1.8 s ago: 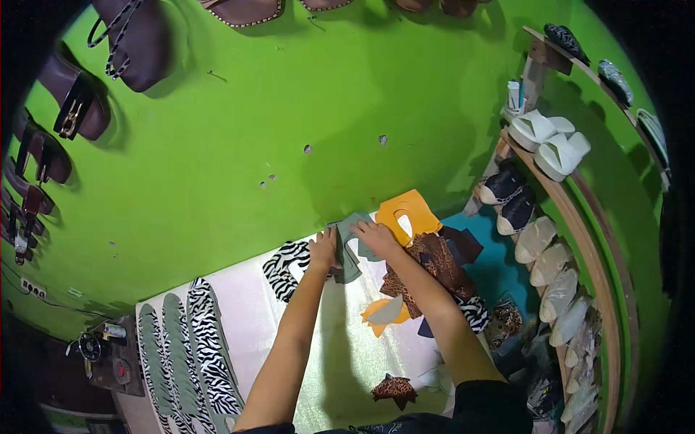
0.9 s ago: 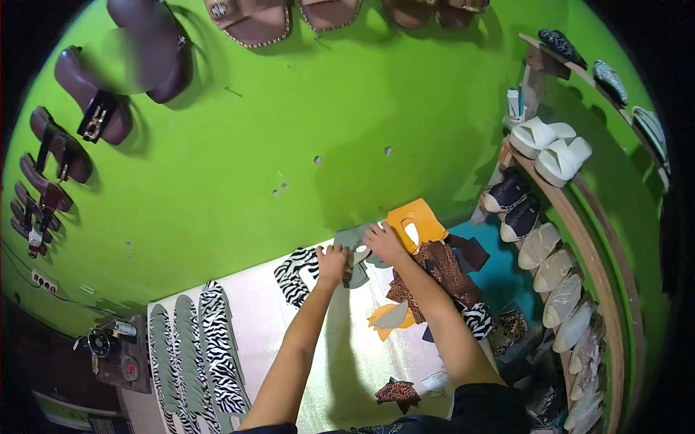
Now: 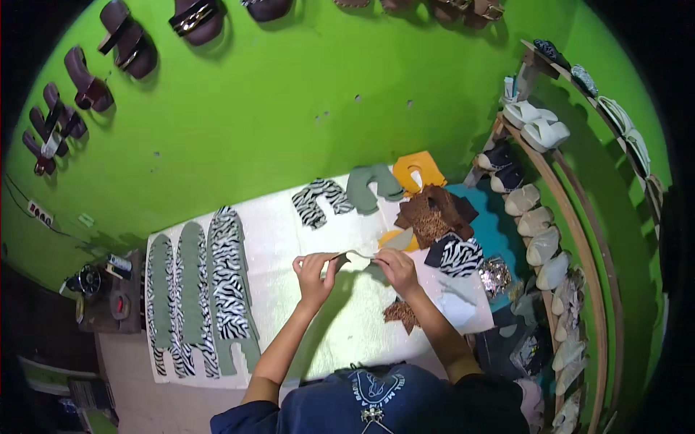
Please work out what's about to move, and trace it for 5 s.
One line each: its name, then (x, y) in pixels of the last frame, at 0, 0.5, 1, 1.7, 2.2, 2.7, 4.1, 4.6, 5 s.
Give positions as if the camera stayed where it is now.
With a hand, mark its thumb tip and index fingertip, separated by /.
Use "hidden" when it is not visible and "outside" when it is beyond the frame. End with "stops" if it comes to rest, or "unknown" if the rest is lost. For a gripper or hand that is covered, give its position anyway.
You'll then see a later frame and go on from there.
green U-shaped fabric piece: (353, 254) (331, 297) (338, 293) (331, 296) stops
left hand: (334, 261)/(335, 258) (316, 306)/(310, 299) (331, 313)/(327, 294) (355, 312)/(353, 291) (416, 296)/(420, 284) (443, 276)/(442, 266) (433, 279)/(439, 262) (440, 275)/(440, 265) (441, 274)/(439, 264)
right hand: (378, 262)/(379, 255) (348, 299)/(350, 282) (344, 319)/(353, 297) (361, 315)/(363, 300) (433, 295)/(434, 287) (460, 282)/(466, 274) (456, 269)/(467, 265) (459, 269)/(467, 262) (462, 265)/(466, 256)

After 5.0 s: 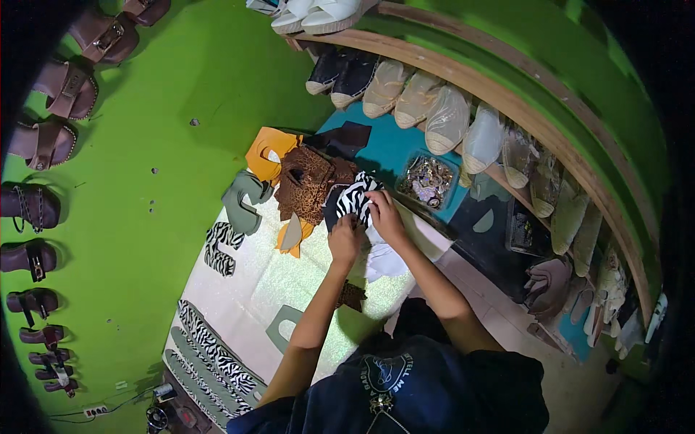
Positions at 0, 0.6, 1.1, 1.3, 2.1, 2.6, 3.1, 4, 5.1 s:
zebra-print half-round fabric piece: (355, 202) (351, 204) (318, 244) (293, 266) (277, 310) (280, 303) stops
left hand: (360, 226)/(353, 218) (359, 221)/(347, 211) (303, 240)/(301, 235) (277, 270)/(276, 267) (270, 324)/(270, 324) (273, 318)/(272, 320) stops
right hand: (371, 205)/(368, 194) (362, 203)/(356, 196) (311, 235)/(308, 227) (289, 261)/(285, 251) (272, 307)/(269, 303) (277, 299)/(273, 295) stops

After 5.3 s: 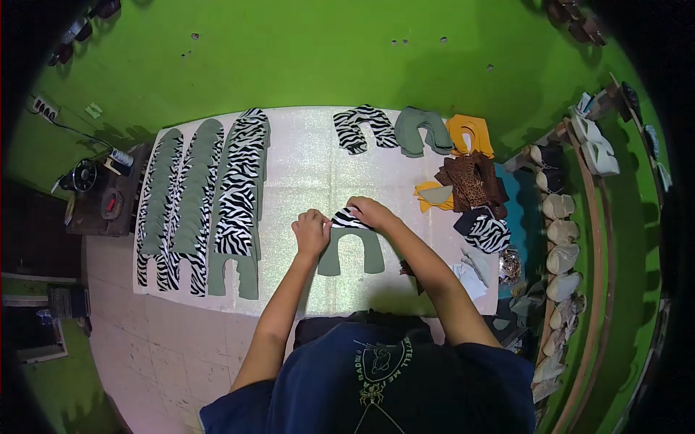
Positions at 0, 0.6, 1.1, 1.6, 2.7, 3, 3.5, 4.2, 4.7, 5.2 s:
left hand: (329, 224)/(325, 222) (331, 225)/(326, 221) (339, 231)/(338, 220) (363, 249)/(360, 229) (348, 247)/(338, 224) (343, 247)/(336, 223) stops
right hand: (351, 214)/(348, 207) (349, 213)/(348, 207) (350, 213)/(348, 206) (350, 214)/(349, 208) (355, 238)/(359, 219) (339, 245)/(345, 222) (341, 247)/(348, 223) (334, 245)/(344, 219) (331, 242)/(339, 214) (337, 238)/(352, 212)

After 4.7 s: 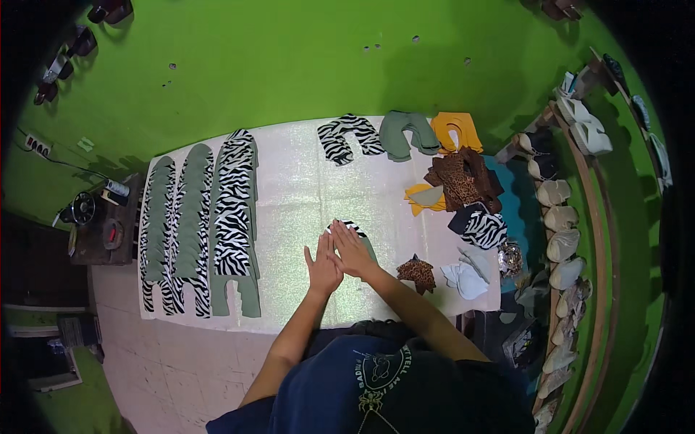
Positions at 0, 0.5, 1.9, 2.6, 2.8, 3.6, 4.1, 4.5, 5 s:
green U-shaped fabric piece: (364, 243) (364, 243) (345, 258) (279, 209) (271, 177) (274, 135) (277, 135) stops
zebra-print half-round fabric piece: (346, 229) (346, 229) (345, 230) (294, 193) (285, 168) (282, 133) stops
left hand: (338, 257)/(329, 235) (336, 256)/(329, 235) (328, 238)/(322, 235) (281, 205)/(278, 207) (274, 183)/(272, 183) (272, 145)/(267, 146) (271, 144)/(266, 144) (272, 145)/(266, 144) (287, 156)/(284, 154)
right hand: (328, 254)/(334, 226) (334, 250)/(346, 222) (359, 238)/(364, 231) (318, 199)/(319, 198) (311, 174)/(311, 173) (304, 141)/(306, 139) (303, 137)/(305, 136) (305, 139)/(307, 138) (305, 157)/(307, 150)

